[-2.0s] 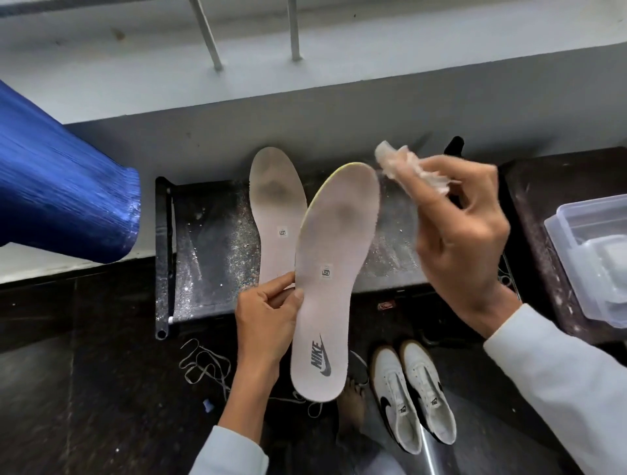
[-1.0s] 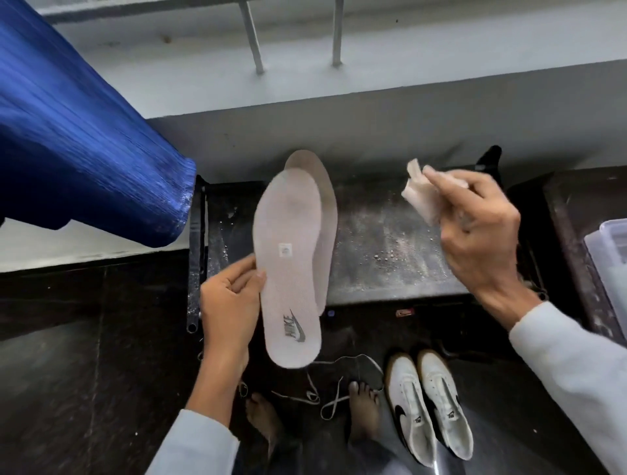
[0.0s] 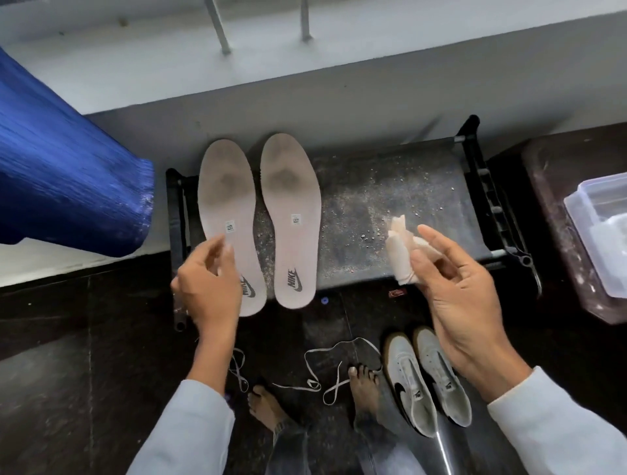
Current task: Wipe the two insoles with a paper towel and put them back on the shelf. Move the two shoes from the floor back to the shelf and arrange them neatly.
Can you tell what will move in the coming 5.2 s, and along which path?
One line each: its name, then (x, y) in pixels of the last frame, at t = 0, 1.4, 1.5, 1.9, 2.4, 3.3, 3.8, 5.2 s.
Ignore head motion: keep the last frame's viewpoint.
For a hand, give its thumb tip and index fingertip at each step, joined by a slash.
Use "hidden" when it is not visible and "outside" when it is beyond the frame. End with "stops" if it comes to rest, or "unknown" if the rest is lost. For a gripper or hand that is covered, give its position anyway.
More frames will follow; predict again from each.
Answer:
crumpled paper towel: (404, 251) outside outside outside stops
white Nike sneaker: (409, 383) (409, 383) (409, 383) (409, 383) (409, 383) (409, 383) (408, 380) (442, 362)
left hand: (229, 245)/(220, 233) outside outside (603, 263)/(613, 262) (468, 425)/(468, 396) (434, 460)/(427, 445) (418, 395)/(406, 394) (487, 432)/(492, 424)
right hand: (413, 255)/(418, 228) outside outside outside (533, 400)/(530, 377) (463, 446)/(456, 413) (429, 389)/(428, 394) (548, 431)/(533, 401)

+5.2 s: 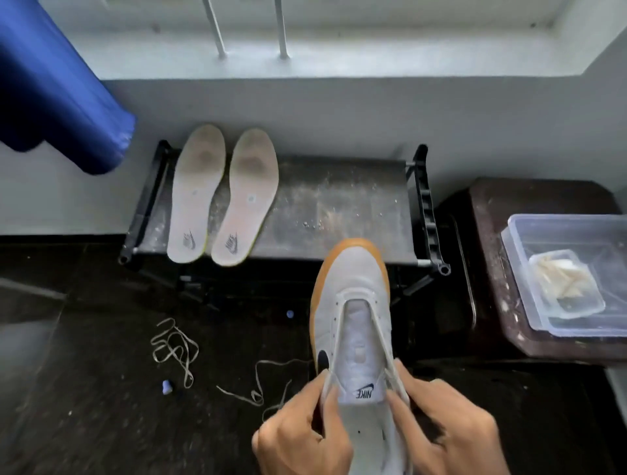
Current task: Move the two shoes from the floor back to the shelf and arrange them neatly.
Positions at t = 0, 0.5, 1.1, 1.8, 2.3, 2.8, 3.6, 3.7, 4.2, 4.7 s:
white Nike sneaker: (355, 357) (322, 207) (326, 208) (321, 202) stops
white Nike sneaker: (394, 417) (394, 417) (394, 417) (394, 417) (394, 416) (405, 437) (470, 433) (482, 398) (438, 181) (429, 170)
left hand: (344, 389)/(349, 380) (301, 208)/(299, 226) (313, 199)/(309, 212) (382, 457)/(377, 453) (384, 432)/(381, 429) (396, 453)/(401, 461) outside/(463, 438) (469, 411)/(472, 390) (422, 173)/(417, 182) (421, 171)/(411, 160)
right hand: (394, 393)/(392, 367) (346, 198)/(348, 204) (355, 193)/(354, 208) (428, 440)/(424, 437) (407, 444)/(402, 435) (416, 455)/(413, 441) outside/(493, 471) (503, 428)/(513, 409) (458, 186)/(460, 180) (441, 180)/(446, 174)

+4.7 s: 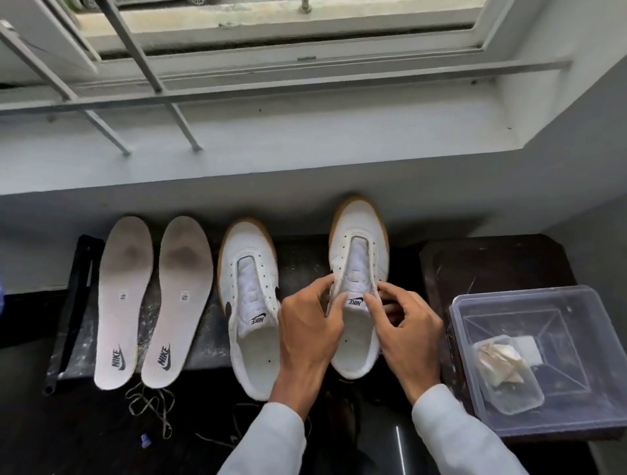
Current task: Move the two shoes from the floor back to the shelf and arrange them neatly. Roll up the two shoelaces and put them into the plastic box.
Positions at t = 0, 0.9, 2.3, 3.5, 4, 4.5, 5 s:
white Nike sneaker: (358, 284) (344, 289) (355, 284) (325, 290) stops
left hand: (347, 292)/(338, 273) (234, 324)/(236, 328) (353, 296)/(337, 280) (306, 299)/(301, 293) (313, 443)/(299, 401) outside outside
right hand: (369, 296)/(377, 283) (271, 314)/(281, 327) (369, 306)/(386, 283) (340, 304)/(347, 289) (324, 403)/(349, 346) outside outside/(243, 462)

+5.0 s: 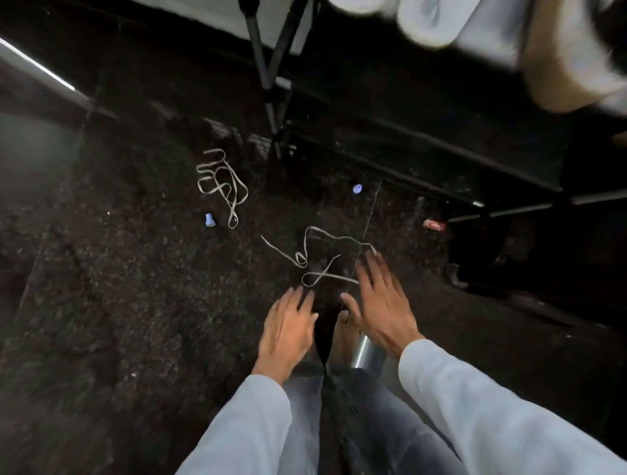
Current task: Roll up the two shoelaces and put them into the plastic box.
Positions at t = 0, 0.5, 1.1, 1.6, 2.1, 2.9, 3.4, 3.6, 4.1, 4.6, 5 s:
white shoelace: (318, 257) (324, 255) (311, 250) (312, 319) hidden hidden hidden hidden hidden hidden hidden
left hand: (313, 320)/(309, 298) (303, 284)/(302, 267) (275, 270)/(282, 266) (334, 306)/(365, 336) unknown
right hand: (344, 290)/(360, 256) (323, 263)/(335, 265) (307, 276)/(310, 278) (352, 347)/(337, 318) unknown

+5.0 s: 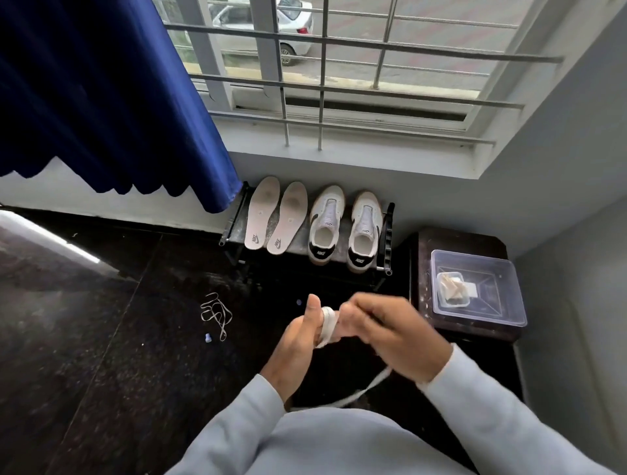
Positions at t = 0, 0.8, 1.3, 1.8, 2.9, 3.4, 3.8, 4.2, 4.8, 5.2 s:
white shoelace: (327, 326) (323, 333) (326, 318) (309, 296) (322, 320) (306, 309) (252, 307) (255, 294) (431, 268) (517, 252)
left hand: (317, 293)/(358, 317) (309, 296)/(363, 341) (325, 285)/(359, 328) (293, 278)/(337, 293) (317, 294)/(318, 352) (304, 290)/(308, 337) (263, 283)/(268, 331) (272, 277)/(292, 302) (414, 288)/(413, 280) (492, 266)/(486, 266)
right hand: (337, 308)/(344, 332) (319, 266)/(326, 290) (331, 274)/(336, 301) (322, 328)/(328, 354) (325, 323)/(315, 324) (324, 315)/(316, 308) (283, 313)/(283, 309) (288, 301)/(282, 292) (419, 285)/(417, 282) (498, 275)/(493, 273)

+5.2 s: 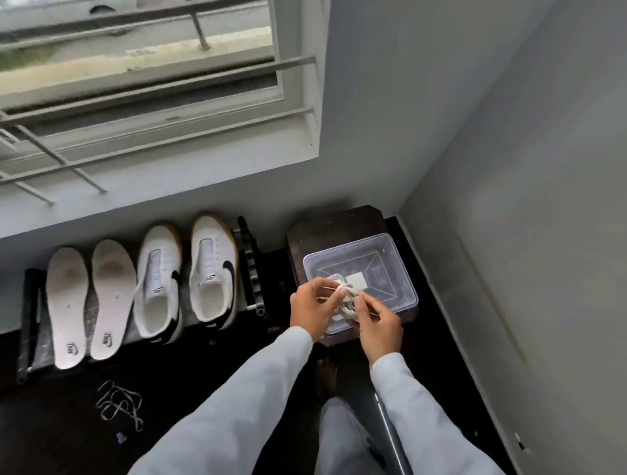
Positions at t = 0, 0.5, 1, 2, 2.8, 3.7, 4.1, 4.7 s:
white shoelace: (346, 299) (372, 267) (369, 273) (297, 328) hidden hidden hidden hidden
white shoelace: (120, 403) (120, 403) (120, 403) (120, 403) (120, 403) (121, 405) (74, 429) outside
left hand: (345, 291)/(340, 290) (361, 268)/(359, 270) (359, 273)/(356, 271) (172, 474)/(166, 439) outside (59, 443)/(61, 434) (24, 465)/(34, 454) outside
right hand: (356, 298)/(352, 294) (376, 277)/(374, 275) (369, 284)/(368, 283) (188, 446)/(215, 386) outside/(24, 447) (104, 387)/(109, 379) (64, 412)/(61, 414) outside

